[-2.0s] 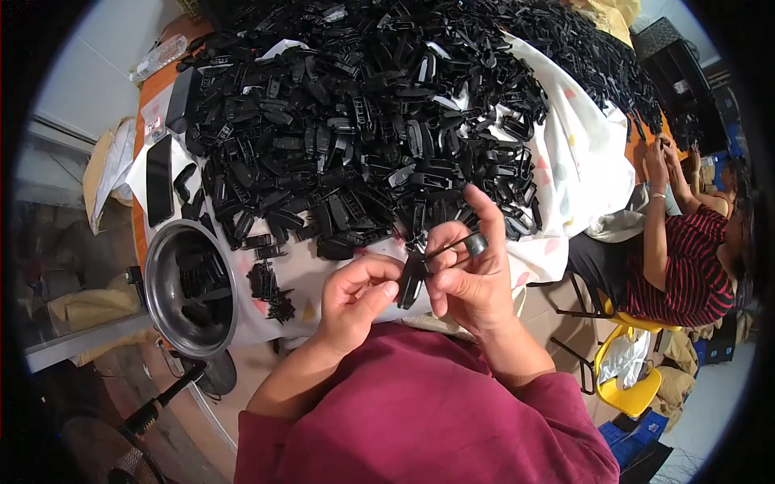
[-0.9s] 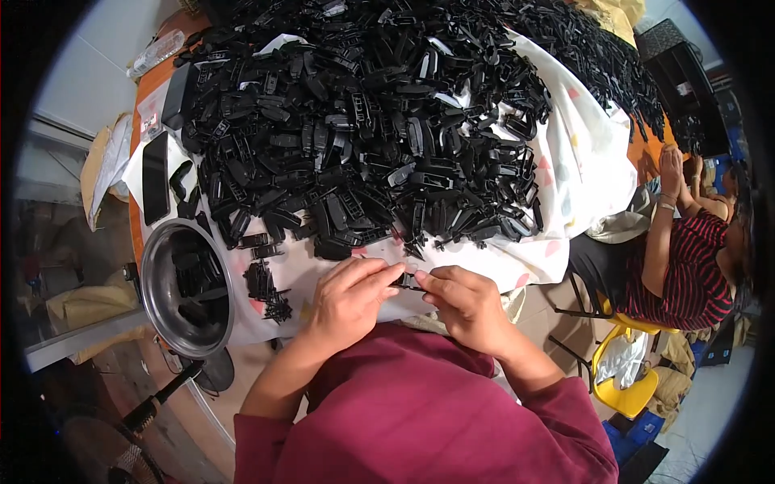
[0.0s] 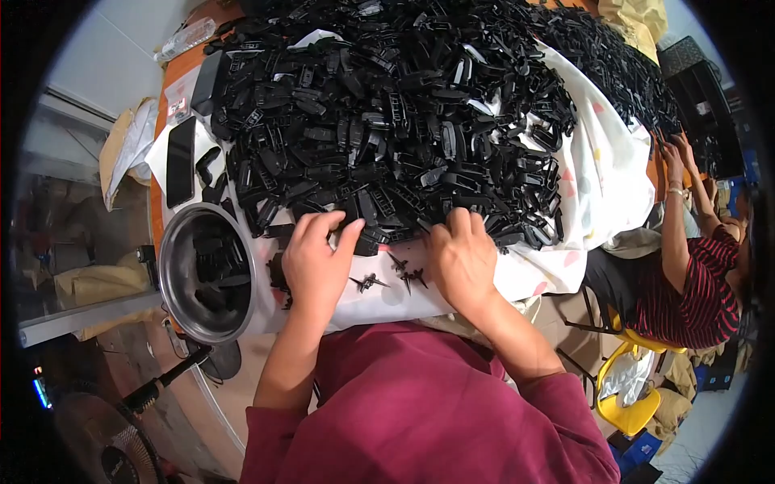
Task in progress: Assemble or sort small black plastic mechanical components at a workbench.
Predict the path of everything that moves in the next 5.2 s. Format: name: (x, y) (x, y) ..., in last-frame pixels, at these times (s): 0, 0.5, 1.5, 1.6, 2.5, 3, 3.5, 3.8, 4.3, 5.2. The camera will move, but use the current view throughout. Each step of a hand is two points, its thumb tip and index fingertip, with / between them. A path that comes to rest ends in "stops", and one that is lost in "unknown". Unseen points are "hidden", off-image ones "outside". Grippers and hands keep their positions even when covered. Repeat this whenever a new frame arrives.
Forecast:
black plastic clip: hidden (325, 227) (414, 266) (414, 268) (430, 263) hidden hidden hidden hidden hidden
black plastic clip: hidden hidden hidden hidden hidden (387, 223) (407, 229) (429, 235) (442, 241) (436, 253)
black plastic clip lever: hidden hidden hidden hidden hidden hidden (465, 194) (477, 225) (482, 244) hidden
left hand: (353, 226)/(339, 218) (348, 220)/(332, 208) (421, 290)/(412, 248) (423, 293)/(415, 251) (429, 278)/(425, 250) (404, 217)/(397, 216) (425, 226)/(422, 213) (428, 251)/(429, 221) (436, 255)/(436, 229) (432, 257)/(437, 234)
right hand: (434, 242)/(442, 236) (451, 238)/(448, 223) (448, 256)/(441, 252) (448, 258)/(441, 255) (442, 274)/(443, 255) (487, 242)/(490, 232) (462, 214)/(471, 209) (471, 234)/(477, 193) (487, 250)/(488, 211) (450, 274)/(452, 247)

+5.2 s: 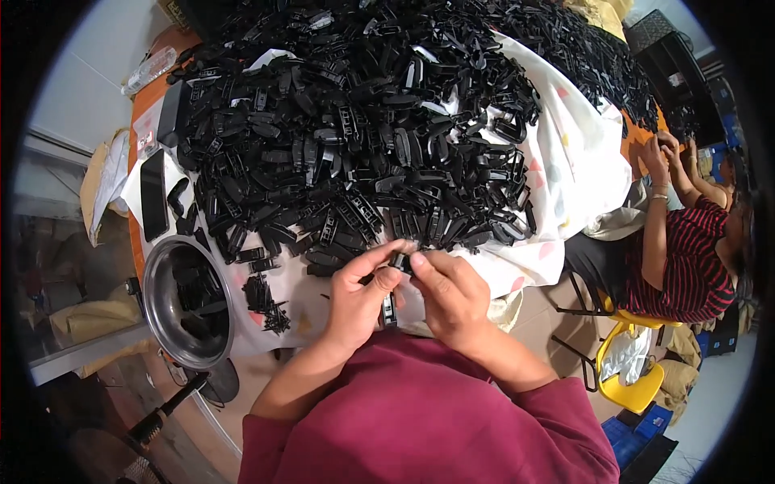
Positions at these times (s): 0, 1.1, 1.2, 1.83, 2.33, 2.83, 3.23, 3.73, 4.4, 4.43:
black plastic clip: hidden (428, 212) (415, 213) (389, 245) (394, 258) (350, 301) hidden hidden hidden hidden
black plastic clip: hidden hidden hidden hidden hidden hidden (404, 187) (429, 228) (399, 252) (398, 256)
left hand: (397, 267)/(401, 243) (339, 221)/(342, 217) (344, 224)/(343, 221) (379, 262)/(375, 232) (402, 272)/(396, 240) (333, 310)/(350, 288) (237, 259)/(214, 236) (379, 253)/(381, 219) (385, 276)/(382, 239) (384, 277)/(382, 241)
right hand: (419, 281)/(415, 256) (422, 220)/(427, 196) (421, 222)/(424, 194) (416, 258)/(414, 228) (424, 270)/(415, 249) (376, 311)/(376, 297) (412, 193)/(406, 171) (435, 247)/(443, 209) (421, 272)/(419, 242) (422, 274)/(419, 245)

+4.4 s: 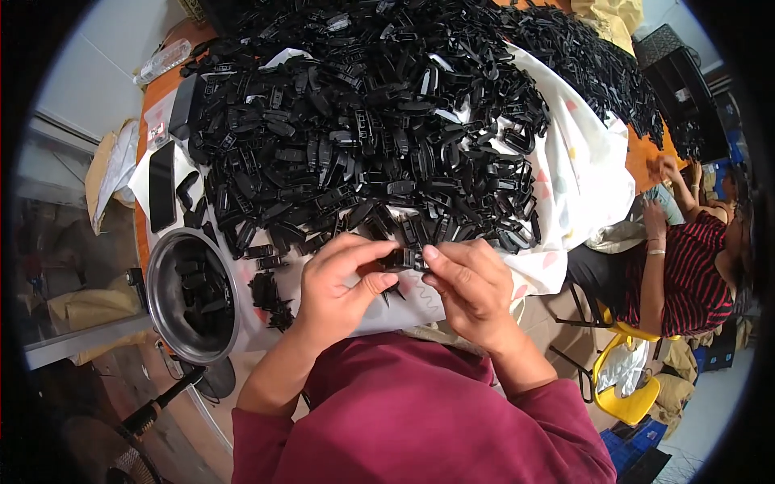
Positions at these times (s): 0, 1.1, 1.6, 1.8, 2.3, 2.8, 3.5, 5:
black plastic clip: hidden hidden (360, 237) (387, 240) (398, 266) (392, 281) (317, 279) hidden
left hand: (392, 279)/(392, 243) (348, 237)/(331, 225) (342, 237)/(353, 224) (370, 265)/(385, 228) (391, 282)/(382, 252) (385, 287)/(382, 264) (302, 242)/(314, 251) (402, 271)/(395, 241)
right hand: (429, 278)/(428, 249) (456, 215)/(461, 204) (416, 234)/(423, 215) (399, 254)/(405, 217) (425, 276)/(415, 249) (421, 291)/(407, 268) (403, 247)/(400, 228) (432, 262)/(430, 232)

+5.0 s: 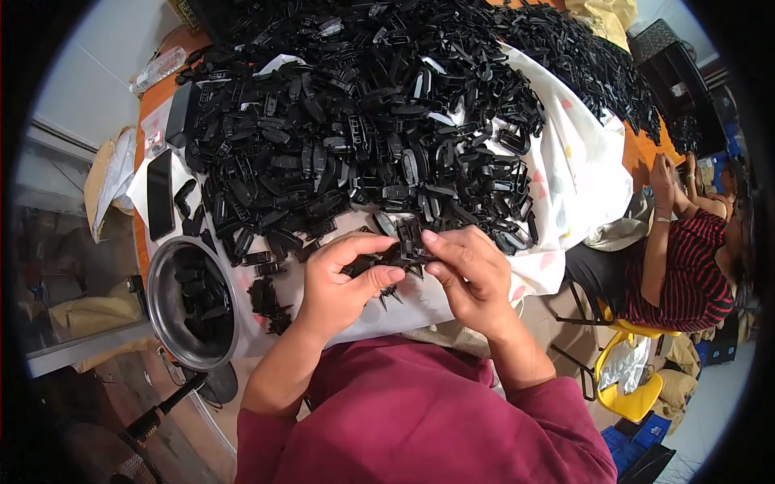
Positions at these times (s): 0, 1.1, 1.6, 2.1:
black plastic clip: (408, 253) (185, 290) hidden hidden
left hand: (399, 275)/(392, 245) (194, 277)/(178, 268) (386, 227)/(372, 224) (394, 260)/(389, 231)
right hand: (429, 265)/(426, 236) (445, 230)/(454, 212) (444, 211)/(456, 204) (424, 263)/(423, 235)

